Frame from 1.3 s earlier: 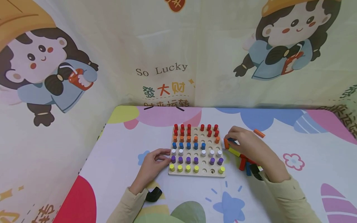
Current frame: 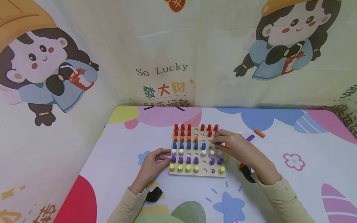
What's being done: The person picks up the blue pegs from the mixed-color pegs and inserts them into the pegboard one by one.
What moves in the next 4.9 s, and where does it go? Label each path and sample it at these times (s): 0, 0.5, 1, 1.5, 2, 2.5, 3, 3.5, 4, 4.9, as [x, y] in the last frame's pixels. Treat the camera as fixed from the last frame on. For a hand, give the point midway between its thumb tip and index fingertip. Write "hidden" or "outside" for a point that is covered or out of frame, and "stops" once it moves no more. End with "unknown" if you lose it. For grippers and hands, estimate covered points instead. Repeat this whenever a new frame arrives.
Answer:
blue cylindrical peg: [217, 143] [212, 146] stops
right hand: [215, 149] [212, 150] [211, 151] [211, 152] [211, 153] [214, 150] [220, 150] [228, 154] [236, 159] [247, 169]

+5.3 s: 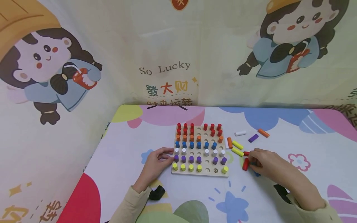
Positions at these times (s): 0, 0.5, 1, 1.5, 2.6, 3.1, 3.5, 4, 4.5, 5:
blue cylindrical peg: [256, 171] [256, 164] [257, 158] [254, 153] [231, 148] [226, 145] [225, 145] [223, 146] stops
right hand: [251, 169] [251, 170] [251, 164] [249, 159] [231, 151] [226, 149] [223, 148] [222, 150] stops

